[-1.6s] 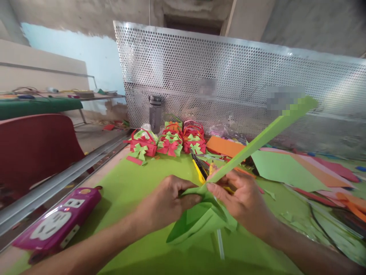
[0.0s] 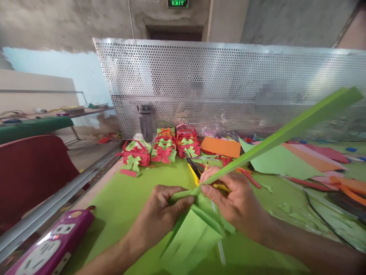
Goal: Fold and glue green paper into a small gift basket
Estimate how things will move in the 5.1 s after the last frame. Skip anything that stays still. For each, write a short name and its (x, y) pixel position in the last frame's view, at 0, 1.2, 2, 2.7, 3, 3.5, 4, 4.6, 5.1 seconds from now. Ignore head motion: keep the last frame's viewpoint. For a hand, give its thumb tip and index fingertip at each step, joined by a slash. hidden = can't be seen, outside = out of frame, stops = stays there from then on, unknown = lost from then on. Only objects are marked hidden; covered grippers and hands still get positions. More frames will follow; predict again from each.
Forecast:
green folded paper basket: (193, 237) (191, 230) (193, 226) (192, 224) (192, 227) (189, 234) (176, 225) (176, 217) (176, 216)
long green paper strip: (272, 141) (255, 159) (246, 156) (248, 163) (262, 168) (277, 179) (208, 142) (185, 132) (181, 131)
left hand: (197, 198)/(187, 215) (193, 201)/(199, 208) (189, 201)/(198, 211) (186, 203)/(193, 212) (186, 206)/(193, 214) (192, 205)/(195, 216) (182, 189)/(183, 198) (180, 179)/(176, 187) (180, 177)/(175, 186)
right hand: (202, 186)/(203, 189) (197, 196)/(196, 199) (196, 199)/(194, 198) (191, 202)/(193, 205) (188, 203)/(191, 205) (193, 200)/(193, 209) (206, 174)/(204, 170) (201, 180)/(202, 201) (199, 187)/(204, 205)

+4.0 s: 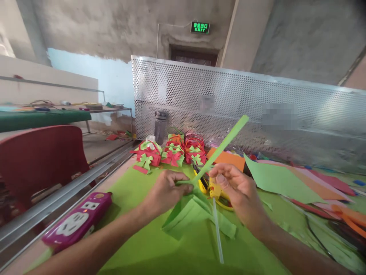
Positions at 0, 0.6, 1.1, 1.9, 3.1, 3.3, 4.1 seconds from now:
green folded paper basket: (186, 216) (187, 208) (188, 207) (193, 193) (198, 185) (200, 182) (194, 179)
long green paper strip: (219, 150) (201, 139) (198, 139) (248, 184) (273, 189) (275, 185) (232, 168)
left hand: (193, 187)/(192, 195) (193, 177)/(188, 185) (193, 175)/(187, 183) (189, 186)/(193, 186) (192, 183)/(190, 164) (191, 178)/(190, 169) (184, 171)/(192, 167)
right hand: (216, 176)/(214, 173) (211, 180)/(210, 199) (209, 186)/(211, 204) (206, 184)/(201, 180) (214, 174)/(215, 174) (216, 171)/(218, 171) (214, 170)/(213, 174)

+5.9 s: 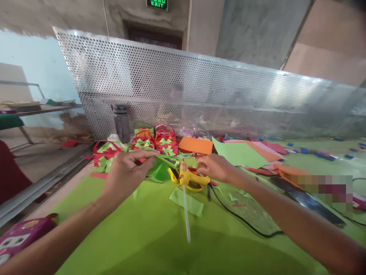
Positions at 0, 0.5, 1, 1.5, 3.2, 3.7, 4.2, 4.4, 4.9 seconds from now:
green folded paper basket: (160, 170) (152, 171) (152, 177) (156, 189) (158, 191) stops
long green paper strip: (177, 157) (144, 157) (148, 160) (153, 165) (153, 167) stops
yellow hot glue gun: (190, 178) (190, 178) (190, 193) (181, 198) hidden (182, 200) (184, 198) stops
left hand: (154, 160)/(158, 158) (144, 159)/(149, 159) (146, 164)/(153, 164) (152, 169)/(158, 170) (152, 172)/(154, 183) (152, 172)/(155, 182) (153, 172)/(156, 182) (152, 172)/(154, 183) (152, 173)/(157, 181)
right hand: (197, 170)/(200, 170) (199, 179)/(191, 169) (190, 202)/(182, 186) (195, 206)/(178, 194) unknown

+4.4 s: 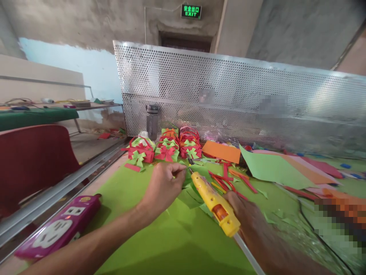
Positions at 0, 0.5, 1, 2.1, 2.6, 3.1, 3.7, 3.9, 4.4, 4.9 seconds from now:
green folded paper basket: (190, 192) (191, 193) (191, 193) (190, 194) (191, 194) (185, 176) (192, 192) (195, 198) (192, 200) (193, 200)
long green paper strip: (187, 167) (187, 168) (187, 168) (187, 168) (187, 168) (179, 159) (188, 169) (192, 176) (191, 181) (191, 181)
yellow hot glue gun: (216, 203) (217, 203) (215, 205) (215, 205) (217, 205) (240, 197) (218, 184) (217, 185) (213, 182) (213, 182)
left hand: (185, 171)/(186, 182) (185, 172)/(189, 181) (186, 172)/(188, 183) (187, 172)/(188, 183) (186, 172)/(188, 182) (178, 164)/(180, 171) (185, 171)/(187, 179) (189, 179)/(194, 186) (187, 182)/(193, 193) (184, 186)/(192, 194)
right hand: (233, 220)/(224, 216) (232, 221)/(223, 215) (231, 220)/(225, 217) (232, 224)/(225, 219) (233, 224)/(225, 218) (234, 200)/(235, 180) (225, 189)/(222, 177) (224, 188)/(223, 178) (198, 175)/(197, 173) (195, 177)/(188, 181)

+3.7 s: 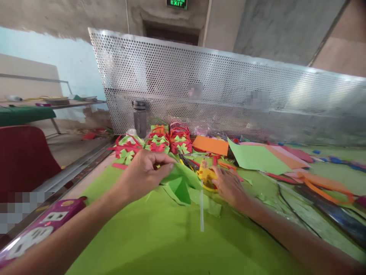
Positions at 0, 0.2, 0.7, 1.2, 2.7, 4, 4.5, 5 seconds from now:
green folded paper basket: (180, 186) (183, 191) (180, 193) (181, 193) (182, 203) (180, 208) stops
long green paper strip: (176, 163) (180, 170) (179, 175) (179, 176) (184, 177) stops
yellow hot glue gun: (208, 176) (207, 177) (197, 174) stops
left hand: (173, 166)/(175, 173) (177, 173)/(182, 180) (175, 176)/(181, 186) (173, 181)/(181, 188) (180, 181)/(182, 187) (182, 183)/(186, 183) (182, 183)/(184, 183) (182, 184)/(182, 183)
right hand: (214, 181)/(211, 169) (213, 180)/(212, 171) (185, 168)/(184, 167) (184, 171)/(176, 175) (188, 169)/(179, 175) (187, 175)/(183, 178) (185, 176)/(183, 179) (185, 179)/(183, 180)

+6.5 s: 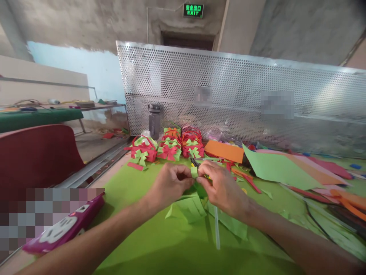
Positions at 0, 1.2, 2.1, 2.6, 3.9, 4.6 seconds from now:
green folded paper basket: (192, 204) (194, 197) (209, 169) (206, 173) (197, 188) (184, 181)
long green paper strip: (194, 173) (196, 167) (217, 145) (208, 152) (188, 164) (172, 160)
left hand: (196, 181)/(191, 187) (194, 172)/(193, 178) (177, 172)/(177, 174) (204, 170)/(203, 162) (196, 174)/(192, 180) (174, 169)/(172, 169)
right hand: (200, 177)/(203, 182) (200, 173)/(204, 178) (218, 150)/(221, 155) (211, 158)/(216, 164) (199, 169)/(199, 165) (198, 173)/(197, 159)

